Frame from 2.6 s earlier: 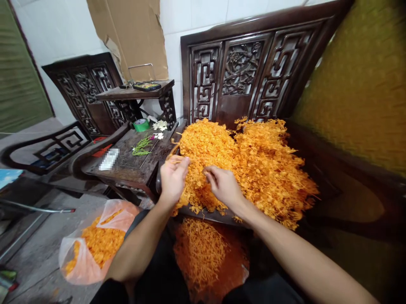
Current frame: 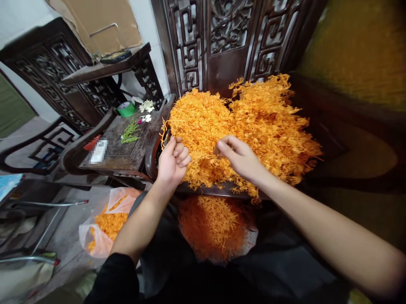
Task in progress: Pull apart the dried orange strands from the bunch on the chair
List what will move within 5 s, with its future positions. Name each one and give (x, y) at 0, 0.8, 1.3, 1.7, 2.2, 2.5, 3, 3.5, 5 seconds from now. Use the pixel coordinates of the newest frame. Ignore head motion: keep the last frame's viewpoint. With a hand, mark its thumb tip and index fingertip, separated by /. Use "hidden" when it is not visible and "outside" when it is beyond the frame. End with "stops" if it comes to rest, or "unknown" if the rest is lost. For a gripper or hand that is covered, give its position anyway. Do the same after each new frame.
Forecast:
small orange sprig: (168, 137) (145, 139) (159, 132) (158, 135) (159, 133) (165, 134) (162, 134) (159, 139) (126, 161)
left hand: (175, 135)/(180, 141) (146, 136)/(148, 140) (161, 133)/(167, 136) (165, 137)/(167, 139) (165, 139)/(165, 140) (172, 138)/(174, 141) (167, 138)/(171, 140) (164, 138)/(169, 142) (117, 133)/(138, 156)
right hand: (217, 141)/(218, 150) (255, 132)/(261, 129) unknown

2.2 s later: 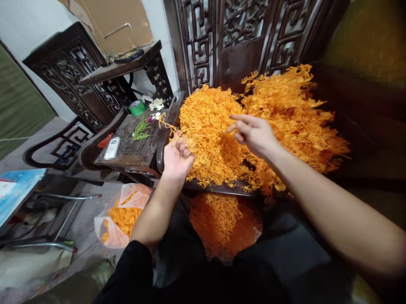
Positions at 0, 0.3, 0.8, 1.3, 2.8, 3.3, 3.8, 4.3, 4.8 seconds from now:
small orange sprig: (170, 130) (177, 131) (173, 131) (171, 136) (141, 156) (234, 144) (213, 161) (207, 171) (196, 183)
left hand: (176, 136)/(176, 137) (183, 135)/(185, 138) (178, 135)/(182, 136) (176, 135)/(181, 139) (134, 129)/(152, 151) (209, 193)/(241, 187) (217, 165)/(207, 156) (213, 159)/(202, 154) (211, 162)/(205, 159)
right hand: (233, 118)/(231, 117) (221, 120)/(212, 134) (242, 117)/(237, 119) unknown

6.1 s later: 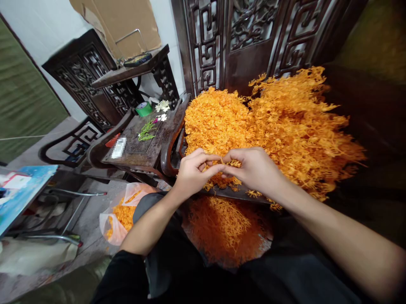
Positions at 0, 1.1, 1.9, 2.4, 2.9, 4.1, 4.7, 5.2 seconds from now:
small orange sprig: (219, 166) (199, 156) (213, 160) (224, 163) (220, 172) (210, 165) (221, 174) (210, 181)
left hand: (225, 166)/(222, 159) (199, 151)/(197, 154) unknown
right hand: (217, 166)/(222, 170) (207, 202)/(210, 207) unknown

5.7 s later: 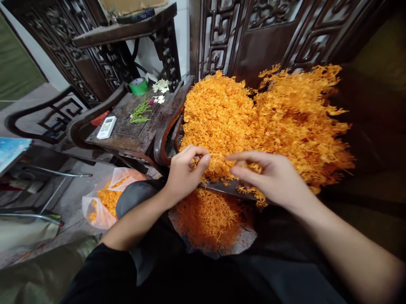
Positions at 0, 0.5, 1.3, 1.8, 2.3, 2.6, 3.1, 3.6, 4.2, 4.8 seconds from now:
large branching orange sprig: hidden hidden hidden hidden hidden hidden hidden hidden (362, 157) (331, 146)
left hand: (209, 157)/(208, 160) (211, 161)/(208, 165) (213, 221)/(212, 219) (205, 221)/(203, 223) (210, 210)/(215, 211) (251, 203)/(259, 197) (305, 135)/(306, 136) (314, 164)/(306, 141) (303, 164)/(297, 145) (301, 168)/(297, 148)
right hand: (228, 167)/(225, 158) (211, 178)/(226, 192) (244, 92)/(247, 93) (202, 85)/(206, 87) unknown

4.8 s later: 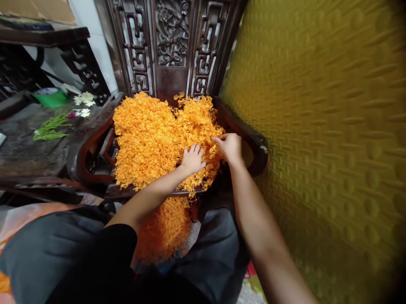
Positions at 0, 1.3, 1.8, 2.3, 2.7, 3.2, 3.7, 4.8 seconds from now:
large branching orange sprig: (214, 145) (230, 122) (214, 136) (203, 146) (197, 152) (190, 145) (195, 130) (205, 131)
left hand: (207, 162)/(204, 149) (204, 154)/(202, 149) (205, 160)/(203, 153) (204, 156)/(202, 153) (190, 138)/(190, 139) (185, 141)/(189, 134) (173, 113)/(175, 121) (185, 121)/(194, 119)
right hand: (211, 140)/(215, 144) (250, 112)/(263, 117) unknown

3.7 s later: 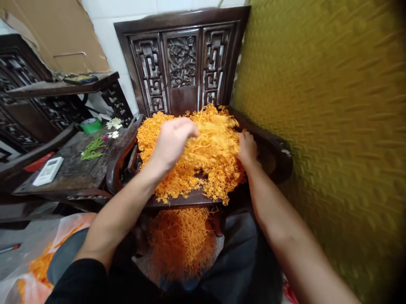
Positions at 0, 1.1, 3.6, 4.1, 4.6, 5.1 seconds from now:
large branching orange sprig: (213, 142) (221, 140) hidden hidden (163, 197) (165, 191)
left hand: (193, 129)/(195, 136) (203, 135)/(210, 131) unknown

